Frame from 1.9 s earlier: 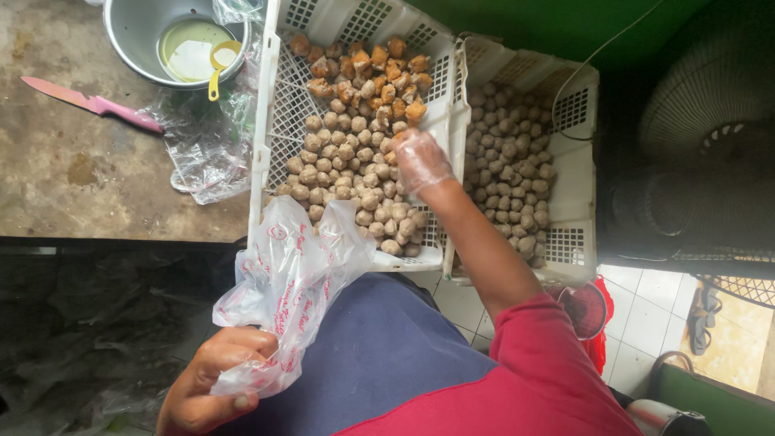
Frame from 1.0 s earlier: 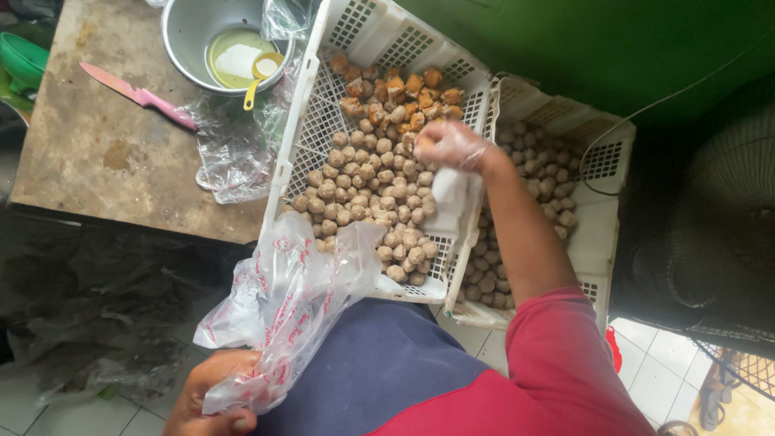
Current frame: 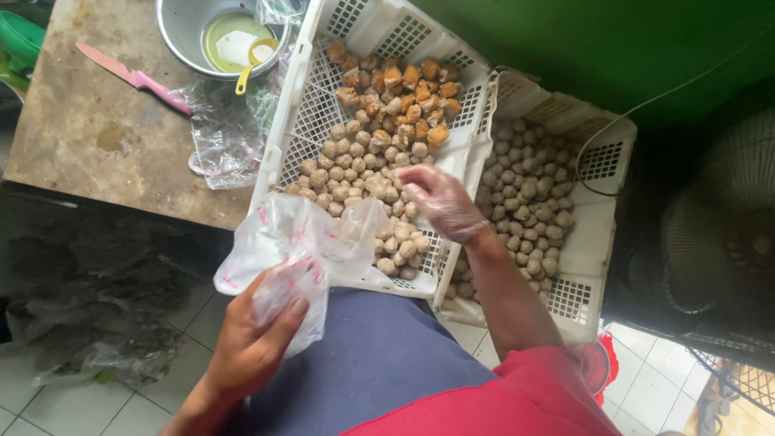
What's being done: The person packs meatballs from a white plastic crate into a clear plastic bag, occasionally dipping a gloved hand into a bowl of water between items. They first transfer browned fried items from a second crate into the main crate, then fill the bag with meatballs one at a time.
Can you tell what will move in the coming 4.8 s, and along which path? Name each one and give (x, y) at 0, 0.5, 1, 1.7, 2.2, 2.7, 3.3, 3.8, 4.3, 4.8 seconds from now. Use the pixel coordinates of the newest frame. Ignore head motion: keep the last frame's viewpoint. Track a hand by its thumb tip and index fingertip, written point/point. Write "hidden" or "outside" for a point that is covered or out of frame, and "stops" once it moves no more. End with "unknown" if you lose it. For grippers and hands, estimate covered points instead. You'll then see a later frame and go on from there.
clear plastic bag with red print: (297, 254) (363, 189) (358, 179) (380, 181) (375, 181) (369, 187) (362, 180) (371, 182) (367, 183) (366, 186)
left hand: (305, 303)/(309, 270) (326, 200)/(330, 164) (327, 188)/(322, 187) (346, 201)/(343, 170) (338, 203)/(335, 171) (338, 206)/(336, 173) (336, 202)/(329, 158) (330, 205)/(328, 169) (339, 207)/(331, 184) (336, 202)/(336, 182)
right hand: (402, 197)/(391, 189) (382, 230)/(386, 177) (378, 219)/(389, 170) (403, 255)/(404, 248) (402, 228)/(408, 199) (420, 248)/(420, 244) (387, 224)/(390, 191) (398, 253)/(402, 241) (392, 265)/(398, 250) (399, 253)/(399, 242)

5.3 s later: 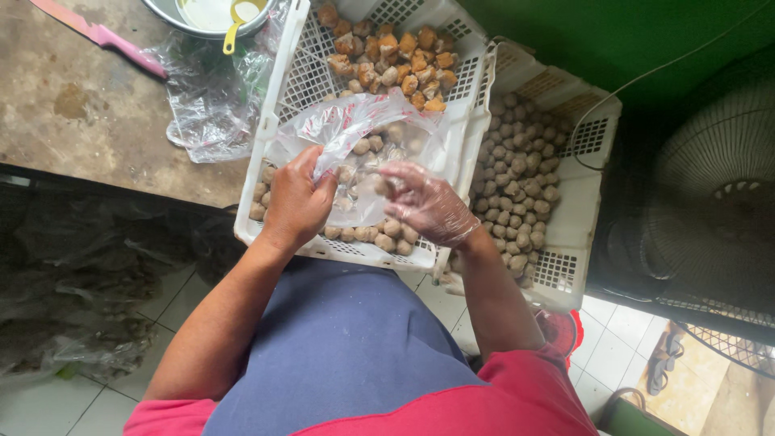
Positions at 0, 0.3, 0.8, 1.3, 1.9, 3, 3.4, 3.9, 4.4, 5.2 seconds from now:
clear plastic bag with red print: (361, 154) (365, 156) (364, 153) (359, 127) (335, 147) (342, 190) (330, 188) (335, 191) (327, 194) (326, 192)
round grey meatball: hidden hidden (403, 226) (396, 114) hidden hidden hidden hidden hidden hidden
left hand: (337, 170)/(333, 151) (336, 171)/(331, 160) (328, 155)/(334, 145) (341, 142)/(351, 130) (261, 129)/(301, 126) (307, 200)/(311, 161) (287, 193)/(302, 176) (293, 182)/(314, 169) (298, 189)/(316, 191) (294, 195)/(315, 187)
right hand: (389, 210)/(383, 186) (405, 230)/(400, 219) (395, 242)/(392, 231) (372, 132)/(370, 119) (354, 179)/(369, 107) (426, 174)/(427, 169) (347, 219)/(337, 194) (393, 153)/(390, 152) (390, 161)/(385, 155) (382, 222)/(372, 204)

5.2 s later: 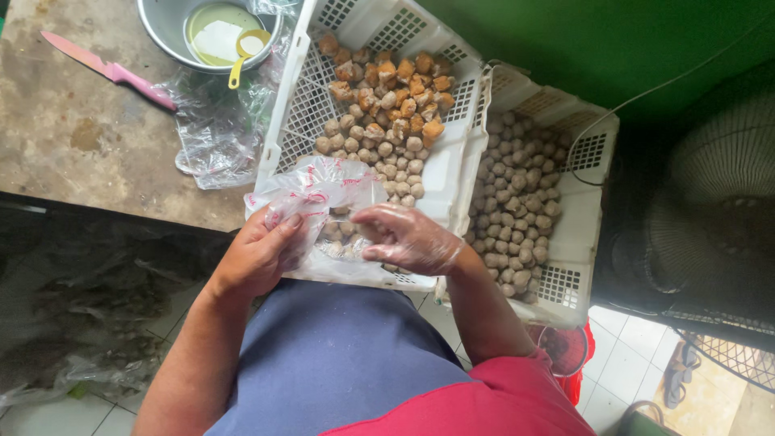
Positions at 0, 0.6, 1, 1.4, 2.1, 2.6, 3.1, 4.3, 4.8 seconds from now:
clear plastic bag with red print: (327, 216) (345, 215) (324, 213) (341, 221) (328, 218) (340, 219) (329, 221) (321, 221) (333, 224)
left hand: (296, 220)/(316, 211) (289, 221)/(312, 209) (294, 225)/(315, 217) (294, 226)/(308, 225) (293, 222)/(314, 222) (276, 210)/(300, 204) (275, 211)/(305, 202) (271, 220)/(298, 211) (267, 221)/(298, 212)
right hand: (382, 244)/(373, 226) (407, 160)/(404, 157) (369, 257)/(361, 233) (382, 165)/(379, 156) (380, 243)/(370, 225) (407, 200)/(406, 186) (419, 229)/(417, 216) (364, 245)/(353, 225) (388, 213)/(389, 203)

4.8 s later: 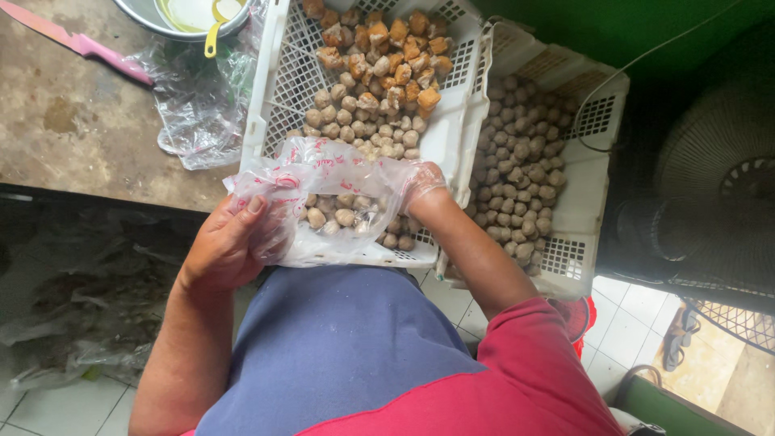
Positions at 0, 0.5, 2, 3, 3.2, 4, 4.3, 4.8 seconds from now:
clear plastic bag with red print: (327, 200) (318, 197) (322, 153) (364, 130) (368, 115) (371, 126) (375, 119) (366, 120)
left hand: (256, 199)/(289, 188) (261, 196)/(291, 184) (304, 202)/(309, 154) (330, 150)/(330, 119) (315, 108)/(326, 94) (335, 115)/(354, 113) (342, 122)/(346, 112) (326, 146)/(327, 95)
right hand: (385, 188)/(387, 176) (398, 239)/(395, 223) (390, 194)/(378, 191) (388, 171)/(408, 105) (398, 142)/(429, 69) (379, 195)/(386, 191) (368, 211)/(362, 187) (385, 215)/(375, 196)

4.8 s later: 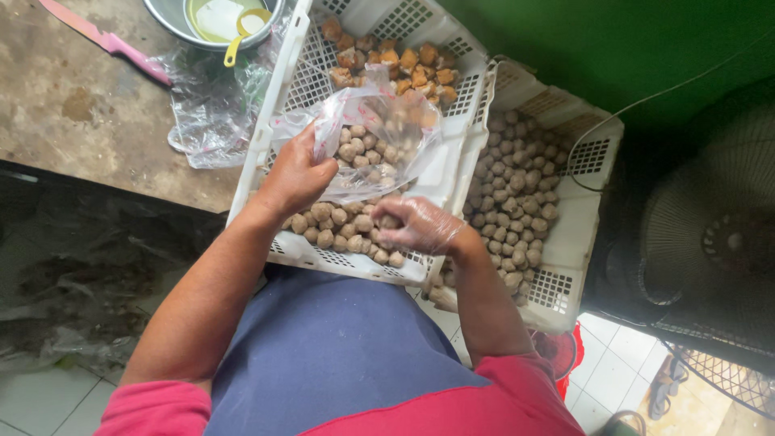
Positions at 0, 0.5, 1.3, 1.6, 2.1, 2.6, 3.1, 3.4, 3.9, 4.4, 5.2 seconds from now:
left hand: (329, 160)/(335, 113) (331, 170)/(340, 133) (333, 170)/(342, 116) (331, 169)/(341, 115) (325, 169)/(332, 115) (323, 169)/(330, 114) (323, 171)/(336, 115) (325, 169)/(335, 114) (329, 158)/(342, 109) stops
right hand: (379, 232)/(372, 212) (396, 221)/(393, 215) (389, 238)/(386, 227) (373, 228)/(373, 203) (399, 245)/(401, 241) (380, 220)/(379, 197) (404, 230)/(404, 225) (396, 240)/(398, 230) (355, 217)/(346, 201) (362, 208)/(357, 178) (374, 214)/(371, 183)

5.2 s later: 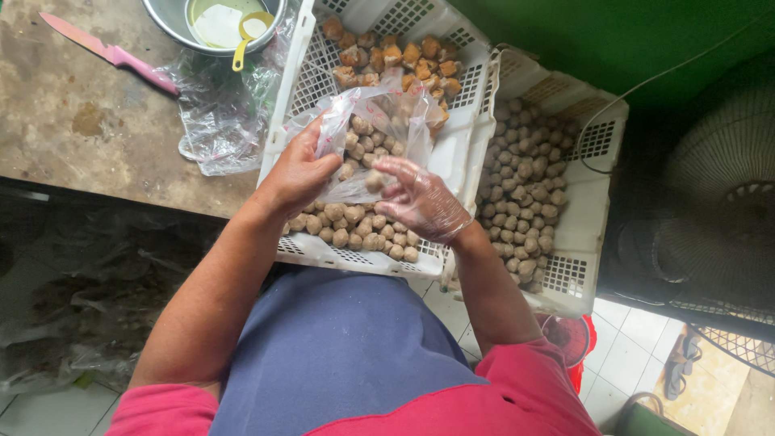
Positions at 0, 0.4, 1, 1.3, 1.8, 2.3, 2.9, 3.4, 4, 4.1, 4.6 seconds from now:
left hand: (338, 162)/(349, 108) (337, 162)/(349, 107) (337, 163)/(350, 109) (338, 163)/(352, 108) (337, 165)/(351, 111) (338, 166)/(353, 112) (335, 166)/(347, 112) (334, 159)/(344, 118) (340, 165)/(343, 125) (342, 168)/(345, 127) (347, 172)/(349, 130)
right hand: (386, 209)/(382, 178) (393, 208)/(380, 192) (402, 239)/(400, 229) (390, 222)/(387, 203) (410, 245)/(406, 235) (402, 190)/(403, 175) (404, 217)/(407, 217) (398, 178)/(395, 166) (401, 203)/(394, 198) (404, 221)/(403, 211) (420, 200)/(420, 192)

